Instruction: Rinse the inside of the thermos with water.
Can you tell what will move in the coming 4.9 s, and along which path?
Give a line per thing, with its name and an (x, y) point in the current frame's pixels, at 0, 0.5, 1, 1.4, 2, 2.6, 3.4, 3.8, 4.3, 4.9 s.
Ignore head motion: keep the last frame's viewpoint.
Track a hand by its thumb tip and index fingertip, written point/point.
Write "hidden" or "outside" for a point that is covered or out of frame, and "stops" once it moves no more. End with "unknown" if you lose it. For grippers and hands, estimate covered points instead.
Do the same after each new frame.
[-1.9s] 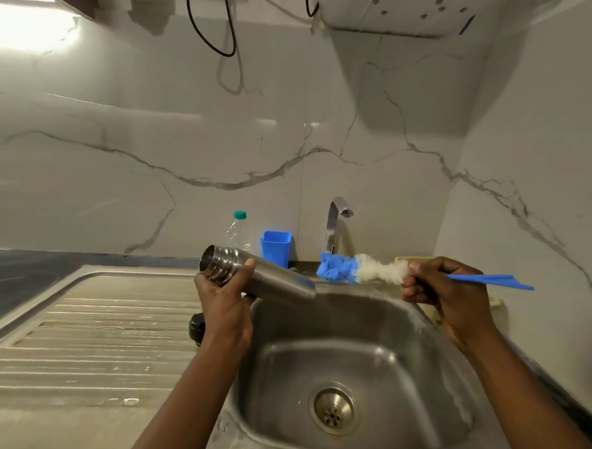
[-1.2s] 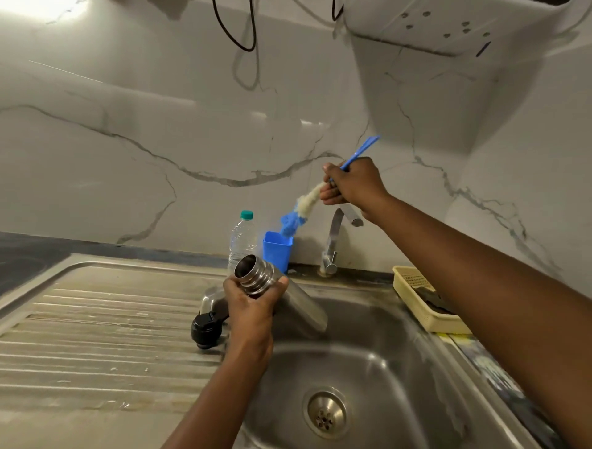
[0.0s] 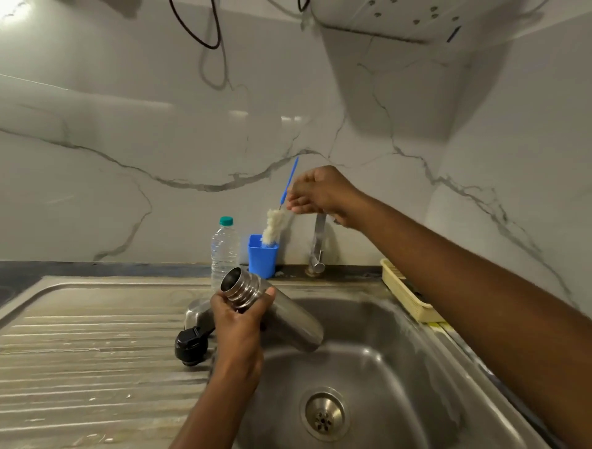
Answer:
stainless steel thermos: (277, 312) (326, 312) (346, 310) (344, 312) (341, 318) (335, 328) (334, 328) (328, 312) (315, 282) (312, 279)
left hand: (273, 290)/(241, 275) (326, 286)/(308, 268) (319, 250)/(318, 246) (318, 253)/(321, 253) (306, 252)/(310, 260) (330, 260)/(330, 278) (329, 262)/(329, 278) (332, 263)/(320, 274) (300, 246)/(290, 251) (295, 245)/(279, 245)
right hand: (292, 192)/(293, 193) (314, 328)/(324, 288) (332, 308)/(349, 292) (331, 309)/(349, 295) (326, 315)/(342, 305) (322, 322)/(333, 305) (326, 317)/(331, 305) (334, 302)/(333, 286) (349, 309)/(342, 319) (350, 310)/(345, 307)

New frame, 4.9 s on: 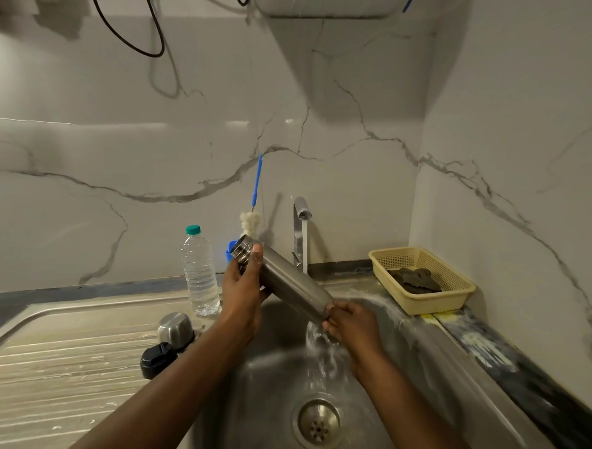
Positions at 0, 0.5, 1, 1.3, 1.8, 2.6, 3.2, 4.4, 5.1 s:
stainless steel thermos: (285, 280) (284, 284) (286, 288) (290, 291) (309, 291) (299, 321) (305, 327) (297, 301) (304, 295)
left hand: (258, 246)/(248, 248) (254, 255)/(245, 258) (255, 260)/(250, 261) (266, 250)/(267, 259) (332, 290)/(309, 284) (295, 249)/(294, 265) (302, 257)/(306, 274) (307, 275)/(285, 267) (310, 268)/(289, 261)
right hand: (331, 308)/(325, 306) (330, 299)/(324, 298) (337, 296)/(327, 296) (293, 331)/(309, 294) (299, 323)/(311, 301) (292, 360)/(305, 320) (296, 365)/(301, 334) (301, 305)/(303, 294) (299, 323)/(311, 313)

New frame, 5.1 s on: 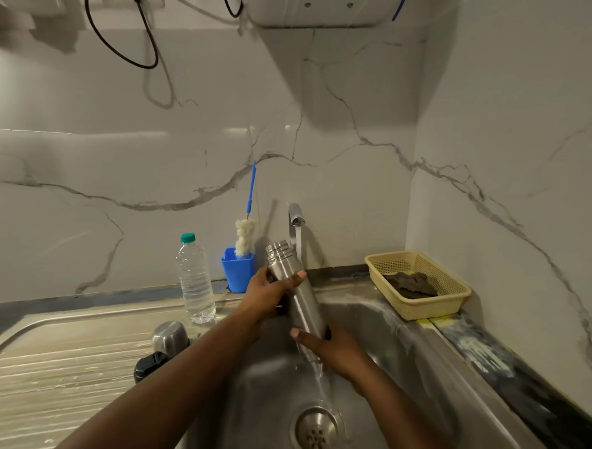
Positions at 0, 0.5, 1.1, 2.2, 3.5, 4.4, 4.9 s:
stainless steel thermos: (299, 302) (312, 335) (317, 343) (348, 303) (319, 319) (332, 318) (355, 315)
left hand: (304, 275)/(284, 267) (320, 294)/(309, 293) (279, 285)/(291, 294) (234, 327)/(238, 322) (233, 322)/(238, 318) (241, 312)/(247, 307) (279, 270)/(282, 265)
right hand: (293, 331)/(306, 320) (294, 333)/(306, 311) (297, 350)/(314, 313) (352, 315)/(326, 287) (301, 330)/(322, 288) (314, 333)/(331, 282) (357, 332)/(335, 293)

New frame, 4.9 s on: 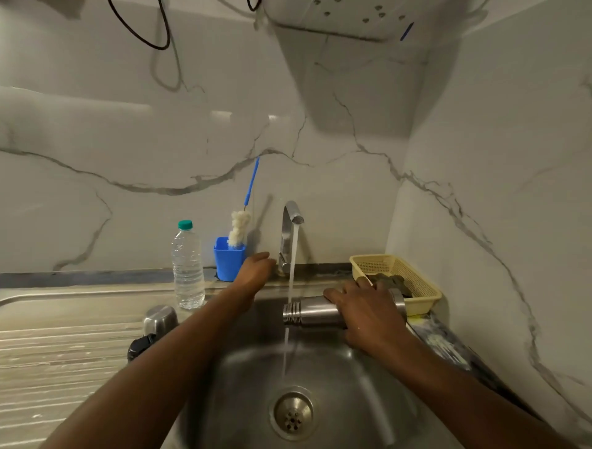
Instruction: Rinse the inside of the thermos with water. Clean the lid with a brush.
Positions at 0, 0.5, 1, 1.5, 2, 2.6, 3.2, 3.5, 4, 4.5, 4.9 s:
stainless steel thermos: (342, 309) (343, 284) (340, 280) (280, 261) (113, 245) (40, 296) (44, 300) stops
black thermos lid: (140, 348) (140, 348) (140, 348) (140, 348) (140, 348) (140, 348) (140, 348) (142, 354) (152, 342) (218, 308) (229, 309)
left hand: (272, 262)/(274, 258) (281, 257)/(285, 259) (302, 284)/(301, 261) (281, 314)/(269, 275) (144, 299)/(134, 269) (79, 341)/(64, 316) (81, 341)/(59, 318) (74, 349)/(40, 315) (100, 383)/(81, 345) (228, 330)/(218, 301) (242, 317)/(228, 296)
right hand: (343, 325)/(326, 288) (346, 309)/(327, 276) (351, 306)/(327, 274) (291, 272)/(260, 258) (237, 352)/(231, 341) (209, 364)/(204, 361) (182, 362)/(173, 351) (128, 374)/(132, 326) (132, 369)/(135, 335) (194, 324)/(220, 299) (227, 227)/(246, 229)

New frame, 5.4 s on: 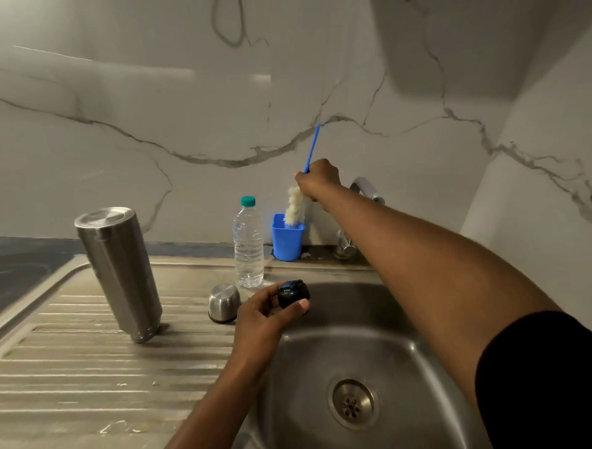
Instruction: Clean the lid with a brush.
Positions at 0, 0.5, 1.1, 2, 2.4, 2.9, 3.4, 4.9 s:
blue and white bottle brush: (302, 183) (328, 131) (405, 279) (398, 304) (407, 300) (396, 301) (409, 302) (398, 305)
black thermos lid: (292, 294) (296, 303) (295, 308) (285, 305) (291, 306) (302, 310) (290, 302) (298, 314)
left hand: (306, 308)/(295, 284) (311, 317)/(300, 292) (309, 317)/(297, 291) (298, 313)/(292, 292) (304, 315)/(301, 295) (302, 309)/(303, 300) (291, 303)/(293, 295) (301, 313)/(300, 301)
right hand: (298, 172)/(305, 176) (333, 111)/(335, 132) (421, 272)/(410, 277) (408, 296)/(404, 306) (417, 291)/(414, 303) (407, 296)/(401, 306) (420, 295)/(415, 305) (412, 302)/(403, 309)

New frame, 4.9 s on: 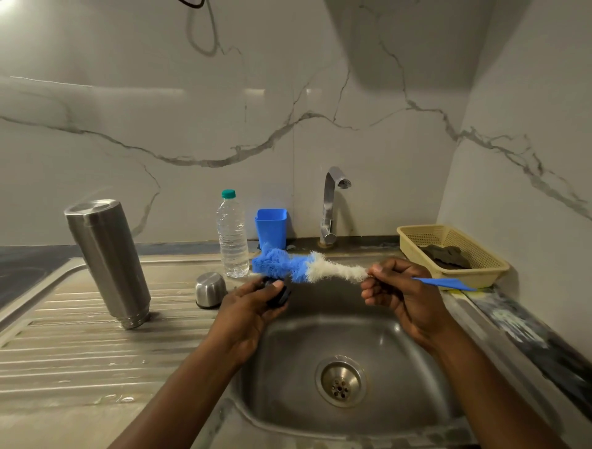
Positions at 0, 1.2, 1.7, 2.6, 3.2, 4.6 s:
blue and white bottle brush: (365, 273) (374, 272) (378, 273) (367, 275) (368, 278) (360, 280)
left hand: (278, 289)/(278, 280) (279, 286)/(268, 269) (270, 278)/(266, 271) (262, 280)/(265, 276) (264, 281)/(263, 278) (270, 287)/(272, 283)

